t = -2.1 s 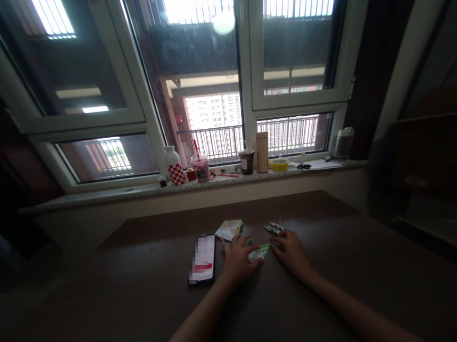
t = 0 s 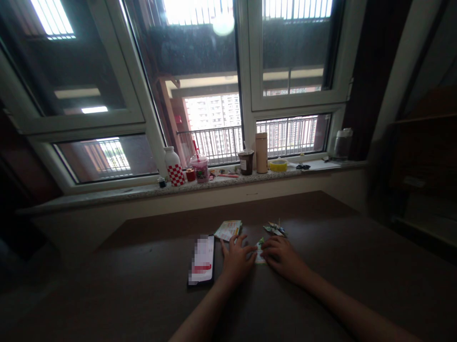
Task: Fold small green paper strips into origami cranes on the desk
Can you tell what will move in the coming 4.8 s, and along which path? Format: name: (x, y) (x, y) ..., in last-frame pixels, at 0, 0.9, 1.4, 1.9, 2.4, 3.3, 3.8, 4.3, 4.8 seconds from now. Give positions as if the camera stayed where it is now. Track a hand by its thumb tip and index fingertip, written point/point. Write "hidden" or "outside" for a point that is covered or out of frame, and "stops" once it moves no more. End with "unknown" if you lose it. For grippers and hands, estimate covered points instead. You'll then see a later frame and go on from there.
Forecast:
right hand: (266, 257)/(260, 258) (268, 256)/(264, 258) (264, 246)/(264, 249) (265, 250)/(259, 249) (264, 250)/(259, 250) (264, 249)/(260, 250) (263, 252)/(260, 251) (263, 254)/(262, 250) (264, 250)/(261, 249)

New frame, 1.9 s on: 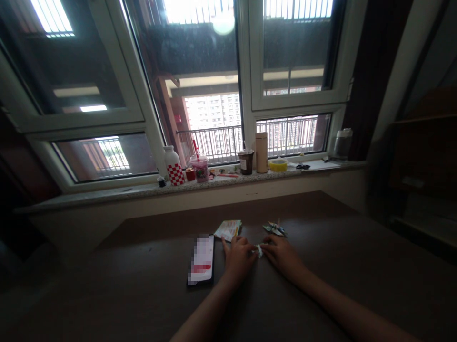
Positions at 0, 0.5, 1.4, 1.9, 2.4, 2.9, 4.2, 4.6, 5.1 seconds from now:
right hand: (265, 249)/(259, 248) (264, 250)/(259, 249) (264, 249)/(260, 250) (263, 252)/(260, 250) (262, 254)/(262, 250) (263, 250)/(260, 249) (268, 255)/(264, 253) (270, 252)/(266, 250) (276, 247)/(271, 244)

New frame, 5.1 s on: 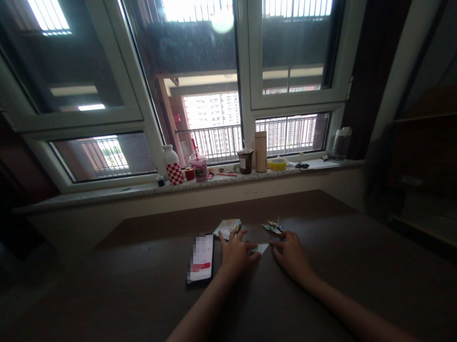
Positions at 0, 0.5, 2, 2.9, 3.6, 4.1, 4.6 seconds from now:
right hand: (274, 246)/(269, 242) (270, 244)/(267, 243) (262, 255)/(268, 244) (271, 245)/(267, 243) (267, 241)/(267, 243) (265, 247)/(268, 244) (261, 254)/(266, 244)

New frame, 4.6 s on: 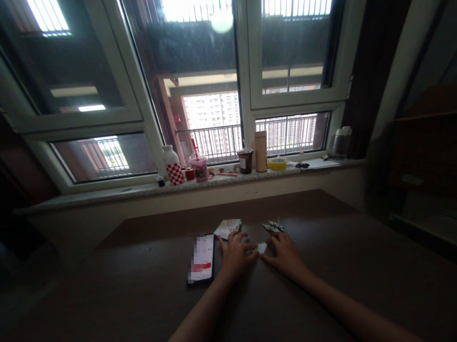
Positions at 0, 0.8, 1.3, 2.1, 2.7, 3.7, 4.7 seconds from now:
left hand: (257, 253)/(258, 247) (258, 253)/(258, 247) (257, 254)/(257, 244) (253, 249)/(254, 237) (258, 249)/(260, 245) (260, 252)/(260, 247) (258, 248)/(256, 242)
right hand: (262, 254)/(267, 244) (267, 247)/(266, 248) (270, 243)/(269, 243) (266, 245)/(263, 245) (262, 250)/(265, 250) (264, 246)/(264, 244) (264, 245)/(262, 241)

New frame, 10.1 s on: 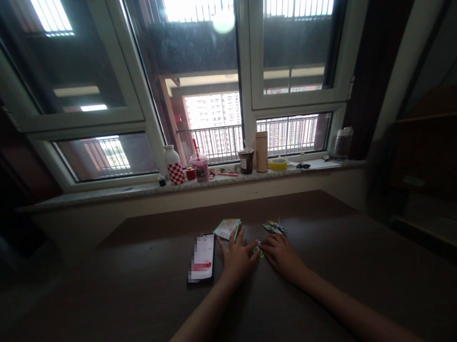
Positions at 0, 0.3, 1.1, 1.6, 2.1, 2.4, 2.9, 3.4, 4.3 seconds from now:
left hand: (261, 252)/(259, 242) (261, 253)/(258, 243) (258, 266)/(256, 251) (256, 250)/(256, 245) (257, 249)/(256, 242) (257, 249)/(258, 241) (258, 248)/(259, 241) (258, 249)/(258, 241) (258, 252)/(260, 247)
right hand: (264, 252)/(256, 247) (265, 252)/(255, 245) (265, 252)/(256, 246) (265, 253)/(256, 246) (265, 249)/(258, 243) (264, 247)/(259, 242) (265, 249)/(260, 243) (269, 251)/(271, 253) (270, 247)/(264, 246)

